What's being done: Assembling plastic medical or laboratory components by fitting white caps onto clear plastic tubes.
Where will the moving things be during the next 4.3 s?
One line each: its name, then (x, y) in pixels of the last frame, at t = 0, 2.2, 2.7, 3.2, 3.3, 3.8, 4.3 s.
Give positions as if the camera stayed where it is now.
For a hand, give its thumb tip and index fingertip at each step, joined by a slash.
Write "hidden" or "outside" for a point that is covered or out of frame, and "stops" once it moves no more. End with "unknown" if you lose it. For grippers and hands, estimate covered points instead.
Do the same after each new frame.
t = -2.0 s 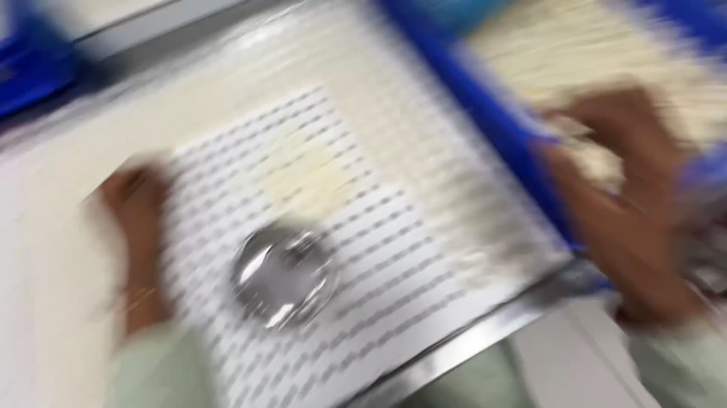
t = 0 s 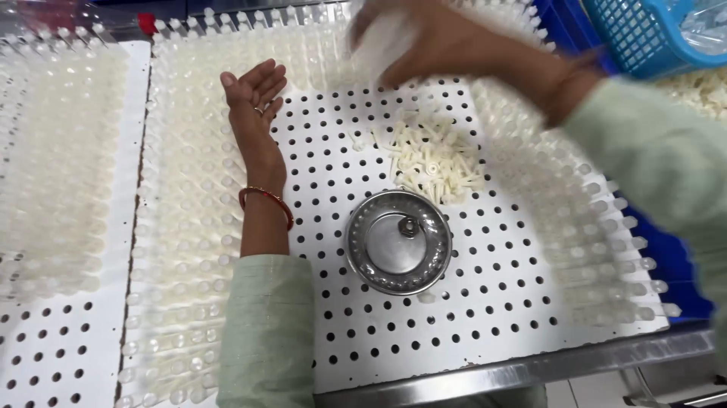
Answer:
bunch of clear plastic tubes: (381, 48) (293, 156) (293, 156) (293, 156) (293, 156) hidden hidden
bunch of clear plastic tubes: hidden hidden hidden (270, 112) (263, 113) (298, 112) (298, 112)
left hand: (224, 77)/(271, 63) (220, 81)/(270, 80) (216, 98)/(252, 87) (201, 75)/(246, 61) (204, 72)/(247, 58) (195, 76)/(236, 64) (225, 53)/(255, 42)

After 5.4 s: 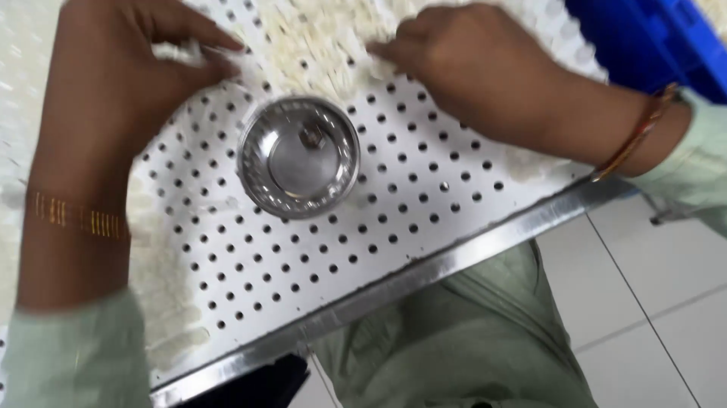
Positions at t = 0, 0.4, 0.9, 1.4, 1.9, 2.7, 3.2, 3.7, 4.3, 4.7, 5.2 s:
clear plastic tube: (222, 59) (313, 159) (327, 189) (358, 186) (444, 6) hidden hidden hidden hidden hidden hidden
white stemmed cap: hidden (456, 132) (407, 207) (391, 183) (460, 14) hidden hidden hidden hidden hidden hidden
clear plastic tube: hidden hidden hidden hidden hidden hidden hidden (202, 16) (290, 142) (349, 196) (409, 66)
white stemmed cap: hidden hidden (478, 94) (478, 94) hidden hidden (416, 198) (419, 200) (415, 183) (421, 183) (464, 53)
left hand: (235, 64)/(226, 41) (306, 170)/(323, 143) (330, 200)/(329, 174) (367, 199)/(365, 174) (457, 24)/outside outside (216, 52)/(225, 39) (221, 81)/(215, 57) (291, 147)/(303, 127) (342, 199)/(346, 181) (426, 92)/(431, 58)
right hand: (421, 73)/(378, 47) (447, 163)/(439, 127) (426, 214)/(430, 203) (412, 185)/(412, 190) (381, 160)/(397, 91) (426, 183)/(406, 149) (399, 206)/(419, 200) (402, 209)/(419, 199) (409, 198)/(423, 192) (430, 195)/(437, 192) (443, 197)/(452, 137)

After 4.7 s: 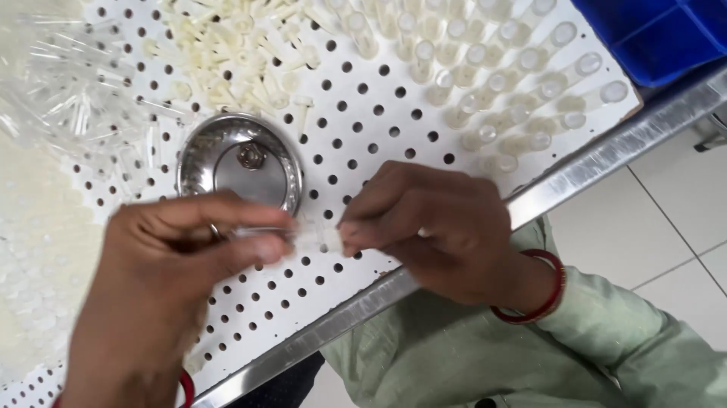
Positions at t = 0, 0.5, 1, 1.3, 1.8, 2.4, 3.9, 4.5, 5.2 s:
clear plastic tube: (278, 235) (282, 88) outside outside outside outside (291, 290) (207, 264) (250, 293)
white stemmed cap: (332, 238) (332, 73) hidden hidden hidden outside (320, 288) (347, 272) outside
left hand: (270, 241)/(272, 217) (318, 114)/(310, 69) outside outside outside (296, 10)/outside (310, 283)/(292, 298) (217, 266)/(194, 247) (263, 308)/(250, 274)
right hand: (363, 227)/(364, 232) (386, 218)/(384, 144) (392, 226)/(374, 197) (394, 228)/(376, 215) (397, 248)/(372, 229) (409, 236)/(390, 218) (343, 279)/(337, 267) (363, 269)/(350, 270) (445, 388)/(480, 376)

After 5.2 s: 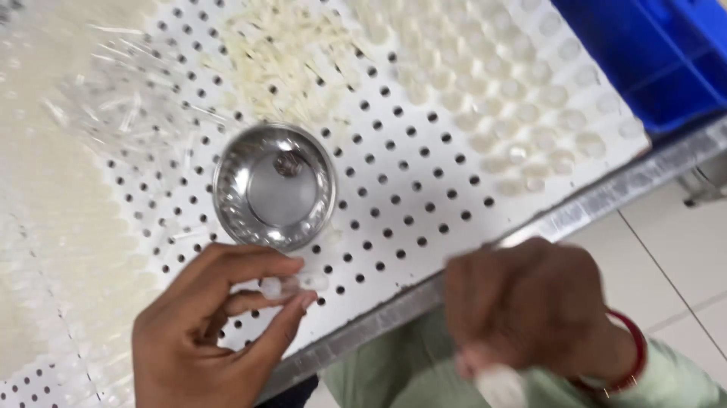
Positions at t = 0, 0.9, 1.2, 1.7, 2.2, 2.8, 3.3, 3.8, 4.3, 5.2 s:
clear plastic tube: (293, 284) (289, 301) (280, 307) (301, 305) (320, 301) (334, 288) (350, 285) (375, 19) (388, 25) hidden
white stemmed cap: (500, 386) (522, 389) (529, 390) (510, 278) (374, 296) (373, 274) (381, 278) (386, 30) (396, 38) hidden
left hand: (302, 300)/(295, 267) (299, 319)/(289, 305) (290, 325)/(282, 303) (304, 327)/(299, 298) (323, 311)/(313, 287) (341, 300)/(326, 279) (359, 296)/(334, 238) (369, 33)/(350, 23) (376, 32)/(366, 5) (79, 216)/(169, 230)
right hand: (480, 363)/(508, 358) (566, 397)/(555, 395) (523, 393)/(512, 395) (504, 277)/(492, 309) (399, 284)/(384, 273) (393, 272)/(379, 258) (393, 274)/(381, 290) (431, 225)/(371, 216) (419, 238)/(369, 220) (653, 190)/(603, 158)

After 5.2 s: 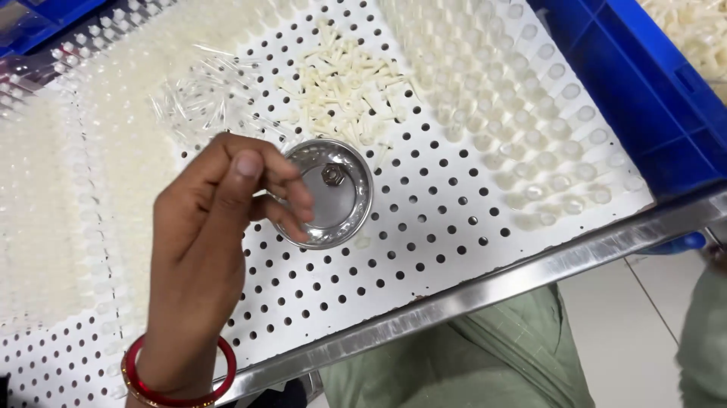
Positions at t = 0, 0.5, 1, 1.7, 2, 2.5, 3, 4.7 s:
clear plastic tube: (249, 209) (249, 209) (249, 209) (324, 177) (348, 249) (384, 158) hidden hidden
white stemmed cap: hidden hidden hidden (407, 248) (411, 239) (456, 153) hidden hidden
left hand: (236, 153)/(282, 180) (117, 210)/(110, 245) (241, 226)/(238, 203) (331, 181)/(337, 160) (372, 246)/(371, 228) (440, 170)/(440, 140) (485, 147)/(497, 145) (299, 245)/(283, 217)

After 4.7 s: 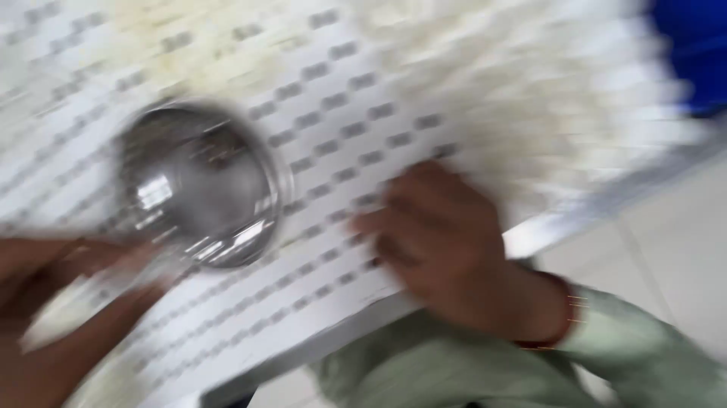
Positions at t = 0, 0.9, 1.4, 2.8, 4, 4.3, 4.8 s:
clear plastic tube: (142, 270) (252, 308) (196, 211) hidden hidden hidden hidden
white stemmed cap: hidden (321, 310) (257, 156) hidden hidden hidden hidden
clear plastic tube: hidden hidden hidden (72, 147) (238, 257) (242, 283) (403, 162)
white stemmed cap: (288, 235) (288, 235) (288, 235) (342, 224) (332, 283) (290, 243) (433, 132)
left hand: (177, 275)/(132, 241) (275, 311)/(268, 280) (276, 292)/(256, 219) (80, 156)/(49, 141) (236, 266)/(231, 242) (270, 285)/(248, 251) (425, 169)/(438, 98)
right hand: (374, 234)/(367, 221) (344, 306)/(341, 306) (295, 267)/(308, 214) (337, 248)/(351, 230) (342, 289)/(352, 280) (331, 247)/(329, 240) (297, 142)/(288, 117)

